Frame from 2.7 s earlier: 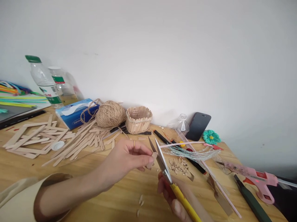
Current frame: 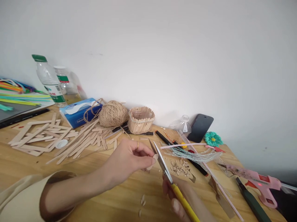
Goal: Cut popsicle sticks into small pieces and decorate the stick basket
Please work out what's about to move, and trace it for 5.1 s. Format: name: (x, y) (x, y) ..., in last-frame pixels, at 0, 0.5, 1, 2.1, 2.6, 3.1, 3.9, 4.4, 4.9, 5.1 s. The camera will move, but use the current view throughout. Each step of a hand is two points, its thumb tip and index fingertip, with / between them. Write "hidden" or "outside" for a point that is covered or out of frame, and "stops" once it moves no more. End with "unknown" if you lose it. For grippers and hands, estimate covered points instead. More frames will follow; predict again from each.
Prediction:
small rounded popsicle stick piece: (153, 162) (152, 163) (152, 162) (156, 162) (155, 161) (154, 153) (154, 154) (154, 155) (154, 153) (154, 153)
left hand: (156, 161)/(155, 161) (155, 163)/(154, 164) (154, 163)/(154, 162) (162, 163)/(154, 161) (161, 161)/(154, 161) (157, 153)/(156, 153) (160, 157)/(154, 155) (158, 157)/(155, 157) (157, 155)/(154, 154) (157, 154)/(154, 154)
right hand: (171, 202)/(165, 197) (168, 200)/(167, 200) (166, 199)/(177, 204) (171, 201)/(170, 203) (169, 199)/(170, 201) (177, 187)/(171, 198) (171, 194)/(165, 199) (171, 196)/(169, 201) (172, 193)/(174, 204) (177, 195)/(169, 201)

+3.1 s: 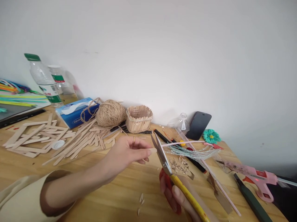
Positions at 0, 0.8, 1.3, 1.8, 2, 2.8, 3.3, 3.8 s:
small rounded popsicle stick piece: (151, 151) (151, 152) (151, 154) (151, 151) (151, 151) (148, 149) (147, 144) (149, 145)
left hand: (154, 151)/(154, 151) (157, 155)/(152, 153) (156, 155)/(152, 155) (154, 153)/(152, 153) (154, 152)/(152, 153) (153, 150)/(150, 150) (153, 145)/(149, 147) (152, 143)/(150, 143)
right hand: (174, 184)/(169, 196) (168, 192)/(163, 197) (168, 194)/(167, 198) (170, 191)/(171, 201) (174, 192)/(167, 199) (169, 196)/(173, 200) (168, 195)/(176, 200) (173, 180)/(176, 201)

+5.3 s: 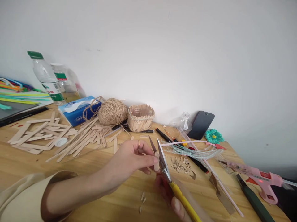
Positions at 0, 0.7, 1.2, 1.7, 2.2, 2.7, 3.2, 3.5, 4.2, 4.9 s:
small rounded popsicle stick piece: (156, 161) (156, 162) (156, 163) (156, 163) (156, 165) (155, 162) (158, 156) (158, 160) (158, 161) (149, 147)
left hand: (160, 160)/(152, 159) (160, 162)/(152, 161) (162, 162)/(153, 162) (163, 163)/(153, 163) (162, 164)/(154, 163) (159, 163)/(153, 161) (162, 160)/(155, 161) (163, 164)/(154, 166) (161, 164)/(154, 166) (157, 151)/(150, 154)
right hand: (170, 199)/(155, 186) (167, 201)/(157, 192) (170, 201)/(164, 197) (166, 198)/(157, 186) (171, 204)/(161, 194) unknown

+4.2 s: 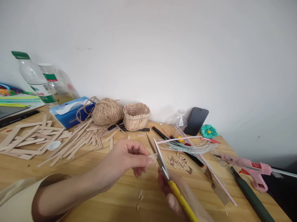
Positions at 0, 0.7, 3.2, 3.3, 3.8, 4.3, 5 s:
scissors with yellow and red handles: (168, 179) (168, 176) hidden (167, 174) (177, 167) stops
small rounded popsicle stick piece: (152, 158) (143, 145) (146, 152) (147, 150) (146, 148) stops
left hand: (155, 161)/(148, 163) (151, 148)/(144, 152) (151, 151)/(149, 154) (152, 150)/(149, 153) (150, 147)/(144, 147) (149, 146)/(144, 146) (149, 146)/(142, 146)
right hand: (168, 196)/(159, 189) (167, 193)/(168, 194) unknown

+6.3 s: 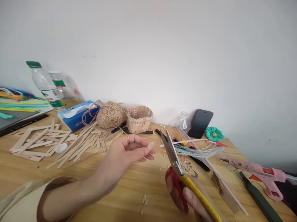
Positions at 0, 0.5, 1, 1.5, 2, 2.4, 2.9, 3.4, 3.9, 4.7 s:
scissors with yellow and red handles: (181, 175) (172, 184) (170, 184) (170, 184) (171, 181) (170, 183) (170, 184) (174, 177) (172, 183) (171, 184)
small rounded popsicle stick piece: (149, 148) (154, 157) (155, 160) (154, 160) (153, 158) (153, 159) (152, 161) (152, 158) (153, 160) (156, 167)
left hand: (154, 147)/(149, 147) (156, 157)/(150, 157) (158, 159)/(152, 161) (157, 160)/(150, 161) (157, 158)/(149, 160) (156, 160)/(149, 161) (155, 161)/(148, 162) (155, 156)/(149, 157) (157, 159)/(151, 159) (160, 167)/(153, 167)
right hand: (183, 188)/(174, 197) (174, 207)/(160, 198) (169, 205)/(164, 201) (166, 203)/(172, 204) (168, 200)/(166, 204) (165, 202)/(167, 200) (161, 200)/(172, 198) (176, 191)/(169, 201) (171, 203)/(162, 199) (166, 207)/(153, 181)

